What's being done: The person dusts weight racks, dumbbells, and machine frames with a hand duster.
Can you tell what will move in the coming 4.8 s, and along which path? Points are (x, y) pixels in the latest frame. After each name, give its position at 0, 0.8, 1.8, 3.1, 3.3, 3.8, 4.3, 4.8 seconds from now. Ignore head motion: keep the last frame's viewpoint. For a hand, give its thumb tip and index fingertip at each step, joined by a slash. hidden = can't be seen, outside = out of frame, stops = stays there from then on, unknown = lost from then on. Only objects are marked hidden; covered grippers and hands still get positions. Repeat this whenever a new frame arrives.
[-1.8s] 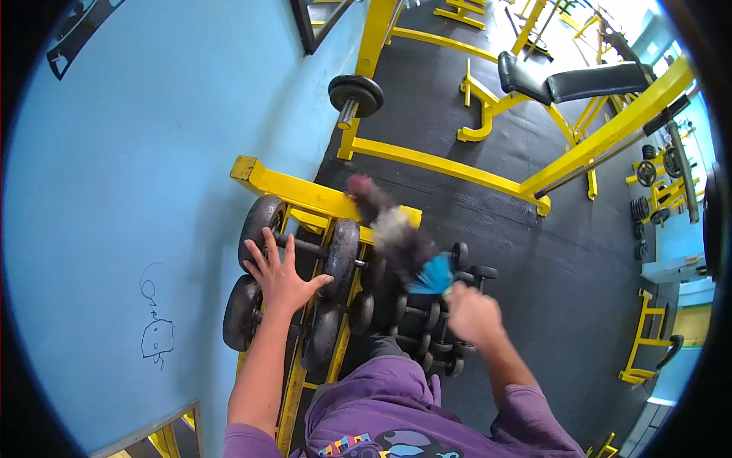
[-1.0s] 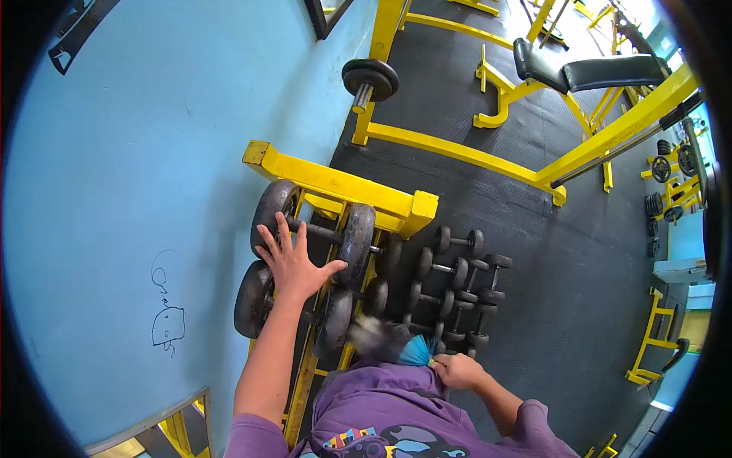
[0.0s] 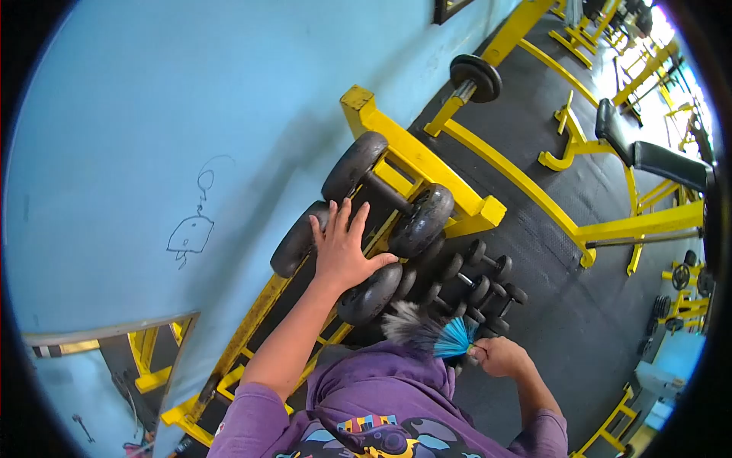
feather duster with blue collar: (426, 333) (335, 419) outside outside outside outside outside outside
left hand: (392, 259)/(363, 204) (313, 427)/(304, 415) outside outside outside outside outside outside
right hand: (474, 350)/(478, 353) (373, 419)/(382, 407) outside outside outside outside outside outside

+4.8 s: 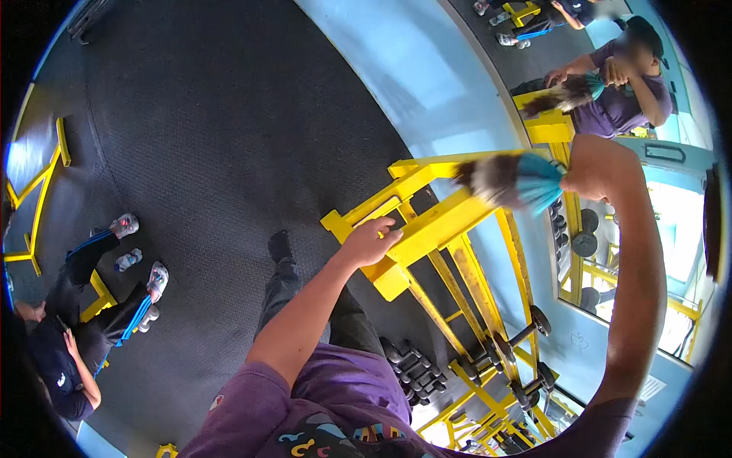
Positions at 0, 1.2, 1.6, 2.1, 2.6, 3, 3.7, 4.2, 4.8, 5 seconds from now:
feather duster with blue collar: (511, 182) (399, 153) (391, 152) (407, 140) (360, 191) (354, 194) (365, 193) (382, 177) (349, 168) (332, 175)
left hand: (398, 233)/(390, 224) (350, 222)/(347, 218) (343, 229)/(341, 227) (346, 233)/(341, 228) (349, 239)/(339, 227) stops
right hand: (580, 183)/(587, 182) (424, 158)/(427, 156) (407, 161)/(409, 158) (432, 144)/(434, 146) (391, 198)/(396, 202) (389, 207)/(393, 208) (396, 176)/(400, 177) (402, 155)/(404, 155) (343, 136)/(342, 135) (338, 141)/(337, 141)

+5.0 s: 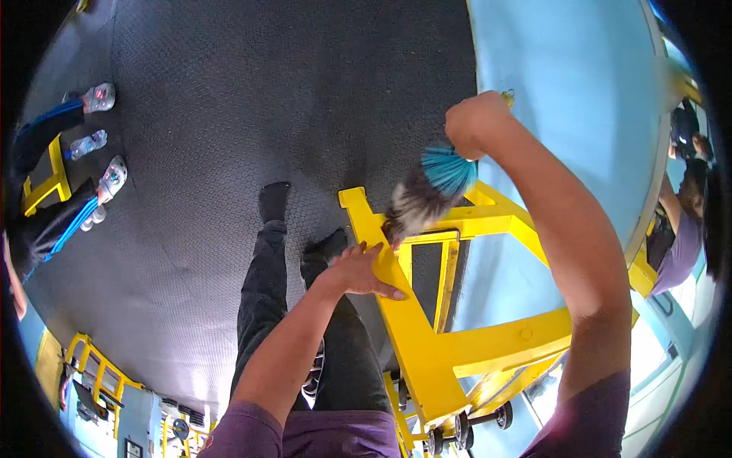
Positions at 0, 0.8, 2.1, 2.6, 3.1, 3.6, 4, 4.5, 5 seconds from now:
feather duster with blue collar: (427, 191) (393, 337) (317, 340) (324, 221) (308, 353) (363, 336) (361, 294) (331, 336) (331, 285)
left hand: (404, 301)/(380, 246) (354, 295)/(362, 286) (295, 312)/(304, 295) (261, 254)/(263, 237) (261, 322)/(262, 292) (315, 362)/(315, 340) (305, 334)/(303, 318) (331, 375)/(335, 362) (317, 345)/(311, 321)
right hand: (474, 146)/(466, 141) (367, 376)/(402, 351) (219, 340)/(217, 332) (283, 238)/(281, 244) (281, 406)/(298, 407) (366, 373)/(373, 371) (364, 327)/(366, 323) (300, 377)/(303, 376) (298, 316)/(295, 314)

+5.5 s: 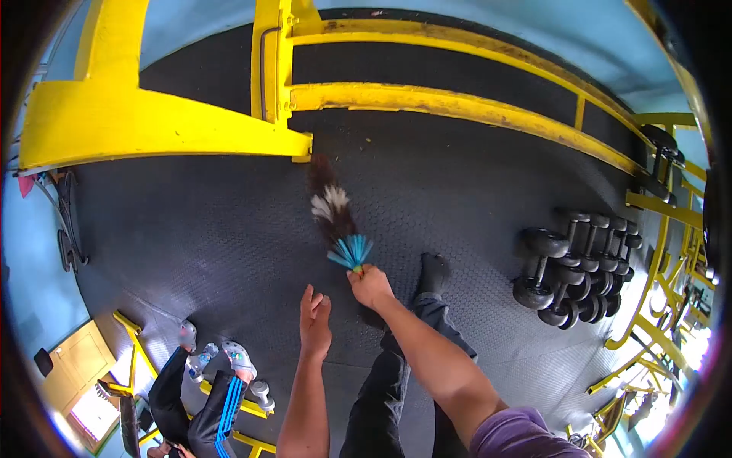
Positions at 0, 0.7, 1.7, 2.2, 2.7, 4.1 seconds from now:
feather duster with blue collar: (336, 218) (392, 160) (484, 181) (528, 193) (578, 206) (639, 221)
left hand: (323, 298)/(308, 286) (347, 293)/(325, 274) (482, 255)/(450, 238) (516, 259)/(495, 247) (571, 242)/(556, 245) (632, 246)/(614, 248)
right hand: (351, 271)/(360, 275) (427, 236)/(434, 233) (513, 255)/(510, 253) (542, 263)/(539, 262) (582, 268)/(578, 269) (632, 262)/(626, 263)

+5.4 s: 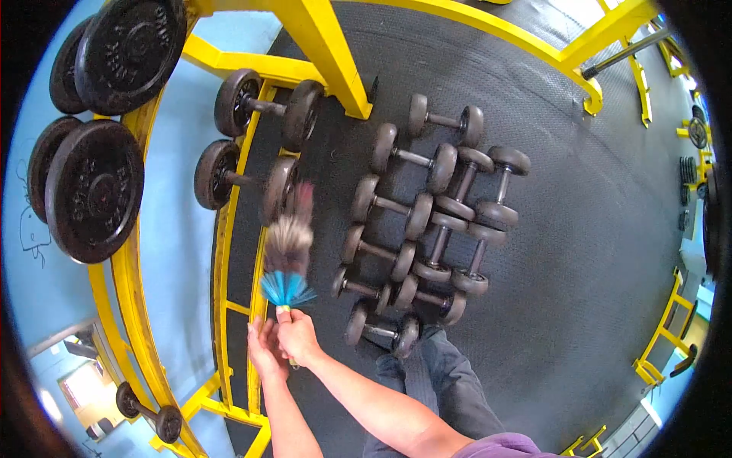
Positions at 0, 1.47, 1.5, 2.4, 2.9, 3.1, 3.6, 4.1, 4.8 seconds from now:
feather duster with blue collar: (287, 252) (348, 154) (356, 153) (331, 177) (270, 204) (271, 234) (173, 148) (187, 165) (179, 278)
left hand: (247, 326)/(259, 315) (310, 272)/(313, 267) (310, 273)/(313, 268) (288, 301)/(291, 293) (264, 311)/(271, 306) (244, 304)/(252, 298) (209, 285)/(217, 277) (220, 304)/(227, 296) (233, 342)/(240, 333)
right hand: (281, 306)/(277, 321) (375, 202)/(381, 210) (378, 204)/(383, 212) (354, 249)/(358, 264) (272, 262)/(274, 278) (269, 293)/(272, 306) (193, 242)/(200, 209) (216, 208)/(219, 181) (212, 299)/(203, 275)

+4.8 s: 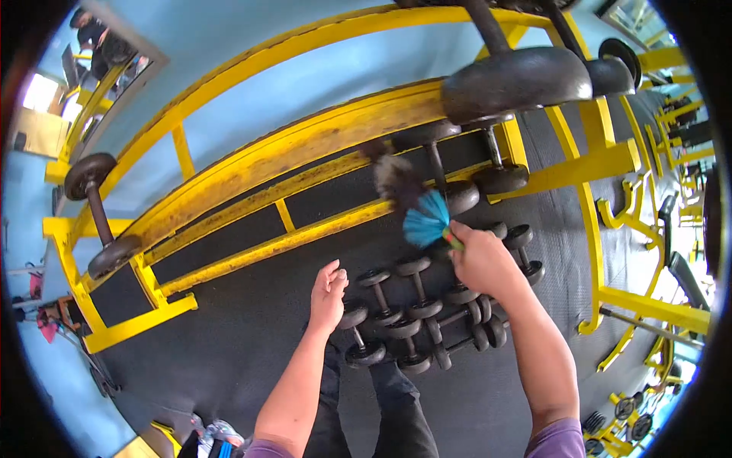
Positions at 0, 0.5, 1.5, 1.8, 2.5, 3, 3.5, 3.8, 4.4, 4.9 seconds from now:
feather duster with blue collar: (408, 192) (380, 180) (311, 194) (277, 216) (237, 243) (195, 242) (185, 260) (172, 268) (164, 276) (160, 270)
left hand: (343, 273)/(337, 263) (287, 288)/(290, 279) (255, 294)/(261, 286) (251, 298)/(257, 289) (259, 331)/(264, 320) (239, 345)/(245, 336) (223, 350)/(228, 342) (215, 350)/(220, 342) (215, 356)/(219, 350) (212, 357)/(217, 352)
right hand: (455, 256)/(450, 227) (413, 227)/(416, 213) (331, 246)/(337, 224) (304, 270)/(309, 245) (280, 268)/(282, 257) (221, 276)/(227, 269) (209, 290)/(211, 275) (196, 289)/(198, 279) (184, 302)/(184, 285) (179, 292)/(175, 276)

